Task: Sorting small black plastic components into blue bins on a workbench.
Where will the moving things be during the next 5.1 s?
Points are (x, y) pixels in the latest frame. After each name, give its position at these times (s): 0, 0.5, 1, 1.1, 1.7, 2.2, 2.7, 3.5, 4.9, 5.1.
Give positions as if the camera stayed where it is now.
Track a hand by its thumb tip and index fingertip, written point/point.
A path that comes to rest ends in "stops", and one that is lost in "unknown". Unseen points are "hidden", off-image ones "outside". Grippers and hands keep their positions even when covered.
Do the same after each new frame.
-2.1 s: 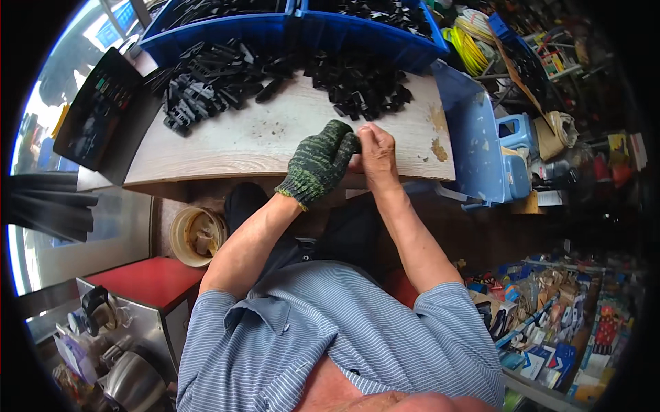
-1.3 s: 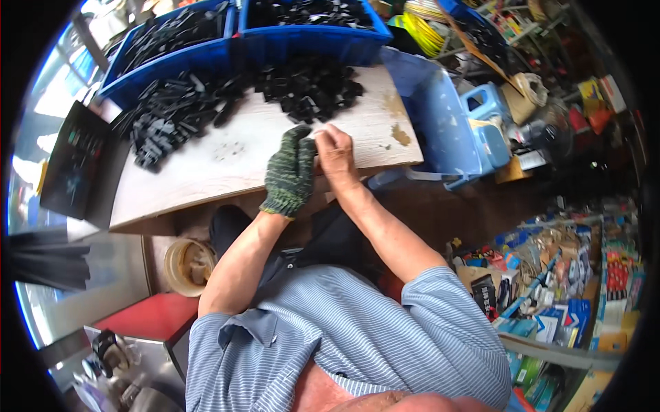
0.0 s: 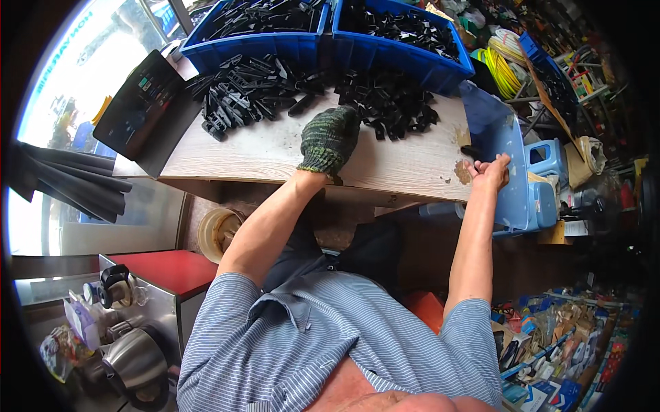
long black plastic piece: (301, 105) (301, 105) hidden hidden hidden (393, 161) (396, 158) hidden hidden hidden
small black plastic clip: hidden (411, 140) (413, 154) (411, 152) (413, 151) (411, 153) (408, 154) hidden hidden hidden
left hand: (356, 121)/(353, 118) (406, 146)/(405, 136) (326, 108)/(318, 96) (306, 99)/(300, 92) (331, 128)/(327, 116) (382, 159)/(382, 154) (387, 154)/(389, 149) (404, 160)/(403, 147) (366, 139)/(370, 131) (369, 140)/(370, 133)
right hand: (501, 152)/(493, 152) (416, 138)/(406, 148) (420, 143)/(413, 162) (418, 142)/(411, 159) (421, 143)/(410, 154) (420, 146)/(406, 152) (418, 148)/(406, 157) (418, 151)/(414, 165) (389, 128)/(390, 137) (389, 128)/(390, 137)

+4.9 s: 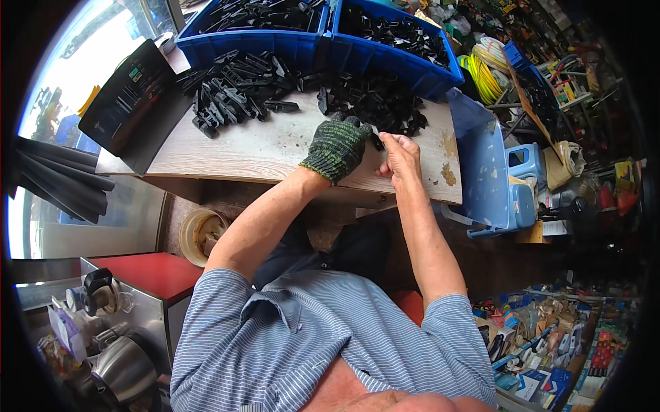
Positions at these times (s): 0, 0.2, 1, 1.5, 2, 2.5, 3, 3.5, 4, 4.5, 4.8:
long black plastic piece: (323, 100) (323, 100) (323, 100) (323, 100) (323, 100) (330, 107) (338, 114) (345, 121) (339, 127) (358, 142) (380, 156)
left hand: (359, 140)/(363, 133) (362, 142)/(363, 135) (384, 147)/(379, 135) (380, 133)/(377, 134) (374, 131)/(367, 123) (323, 124)/(326, 103) (330, 119)/(319, 119) (339, 136)/(340, 114) (337, 131)/(328, 129) (348, 148)/(343, 142) (370, 155)/(369, 147)
right hand: (381, 130)/(382, 139) (381, 131)/(381, 139) (389, 132)/(388, 146) (387, 133)/(387, 150) (396, 136)/(389, 150) (396, 145)/(392, 141) (400, 142)/(391, 142) (401, 143)/(391, 146) (399, 144)/(391, 140) (403, 146)/(395, 146) (401, 139)/(389, 144)

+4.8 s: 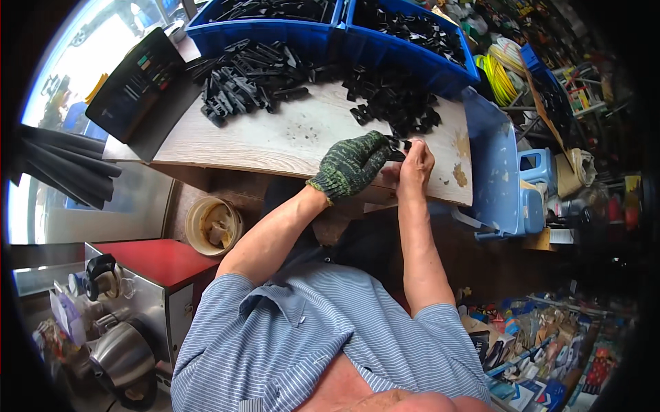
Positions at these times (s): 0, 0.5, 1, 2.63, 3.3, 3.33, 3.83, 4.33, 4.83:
long black plastic piece: (292, 94) (292, 94) (292, 94) (292, 94) hidden hidden hidden (334, 125) (392, 162)
small black plastic clip: hidden hidden hidden (388, 147) (390, 150) (390, 149) (398, 148) (403, 152) (404, 153)
left hand: (384, 153)/(383, 145) (389, 153)/(391, 145) (409, 159)/(408, 154) (391, 158)/(383, 142) (311, 103)/(308, 89) (308, 101)/(306, 89) (345, 120)/(340, 92) (332, 127)/(328, 121) (381, 161)/(381, 154)
right hand: (416, 139)/(404, 143) (411, 147)/(402, 154) (419, 149)/(412, 159) (391, 140)/(392, 143) (396, 137)/(393, 155) (397, 137)/(393, 155) (406, 137)/(400, 156) (413, 139)/(402, 157) (417, 142)/(400, 148)

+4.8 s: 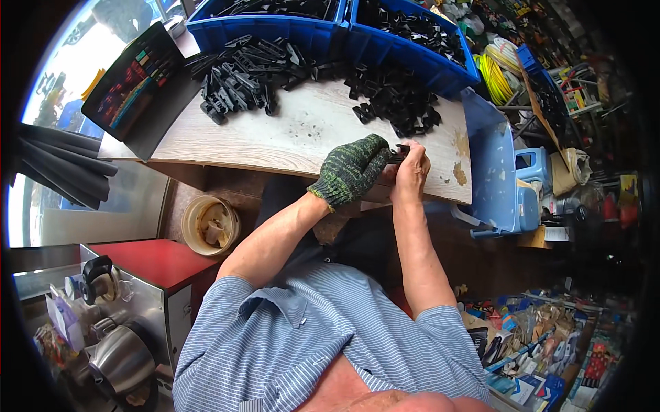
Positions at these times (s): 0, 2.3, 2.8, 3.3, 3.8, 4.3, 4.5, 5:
small black plastic clip: hidden (358, 123) (357, 120) (363, 119) (375, 134) (396, 157) (391, 157) (398, 161)
left hand: (382, 156)/(381, 150) (350, 124)/(352, 120) (353, 121)/(351, 115) (357, 119)/(358, 114) (367, 138)/(369, 130) (391, 171)/(397, 145) (384, 169)/(390, 150) (345, 84)/(348, 68)
right hand: (416, 138)/(399, 144) (500, 209)/(494, 217) (460, 204)/(459, 208) (460, 210)/(460, 215) (471, 192)/(460, 188) (397, 160)/(391, 154) (391, 159)/(382, 164) (407, 155)/(395, 167)

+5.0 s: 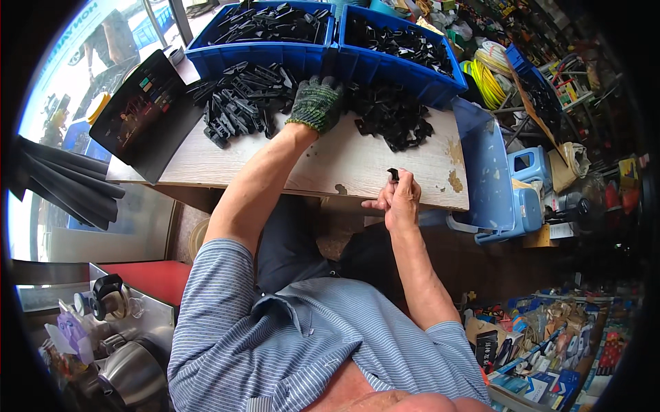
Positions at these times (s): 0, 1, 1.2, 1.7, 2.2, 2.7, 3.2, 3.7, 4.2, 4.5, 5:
long black plastic piece: hidden hidden hidden (349, 159) (384, 183) (408, 173) (428, 165) hidden hidden hidden hidden
small black plastic clip: hidden hidden hidden hidden hidden hidden hidden hidden (357, 139) (357, 139) (361, 153)
left hand: (338, 104)/(340, 87) (323, 128)/(312, 129) (332, 135)/(328, 133) (337, 155)/(339, 147) (373, 178)/(373, 175) (391, 177)/(387, 163) (341, 125)/(347, 120) (344, 134)/(346, 131) (348, 138)/(348, 135) (351, 126)/(347, 116) (348, 141)/(351, 133)
right hand: (401, 167)/(391, 180) (399, 167)/(389, 180) (399, 168)/(390, 181) (402, 168)/(392, 183) (406, 169)/(391, 177) (401, 172)/(396, 191) (441, 160)/(430, 168) (431, 149)/(424, 157) (384, 141)/(383, 148) (373, 137)/(374, 145) (370, 135)/(371, 141)

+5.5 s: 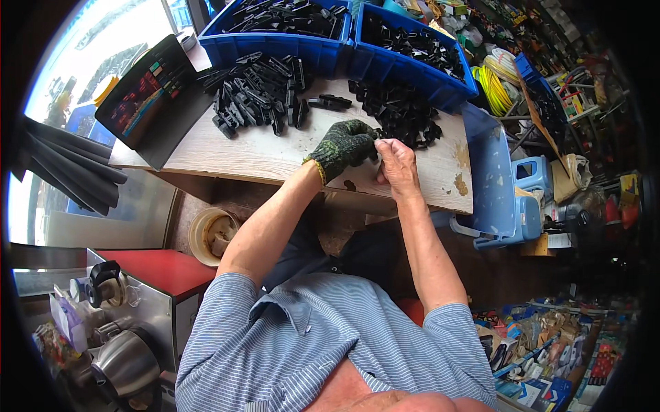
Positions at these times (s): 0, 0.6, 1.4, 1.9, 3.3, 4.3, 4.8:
small black plastic clip: (377, 135) (395, 153) (397, 151) (404, 154) hidden hidden hidden
small black plastic clip: (371, 152) (371, 152) (371, 152) hidden hidden (394, 157) (403, 155)
long black plastic piece: (327, 104) (336, 110) (348, 117) (394, 159) hidden hidden hidden
long black plastic piece: (336, 100) (336, 100) (336, 100) (336, 100) (336, 100) (336, 100) (368, 121)
left hand: (375, 138)/(375, 142) (330, 111)/(338, 100) (336, 123)/(335, 117) (381, 157)/(380, 151) (372, 156)/(373, 149) (383, 133)/(374, 123) (363, 127)/(356, 123)
right hand: (378, 142)/(374, 149) (402, 142)/(390, 149) (403, 142)/(393, 153) (413, 146)/(400, 153) (455, 152)/(448, 156) (399, 146)/(397, 163) (412, 146)/(399, 156)

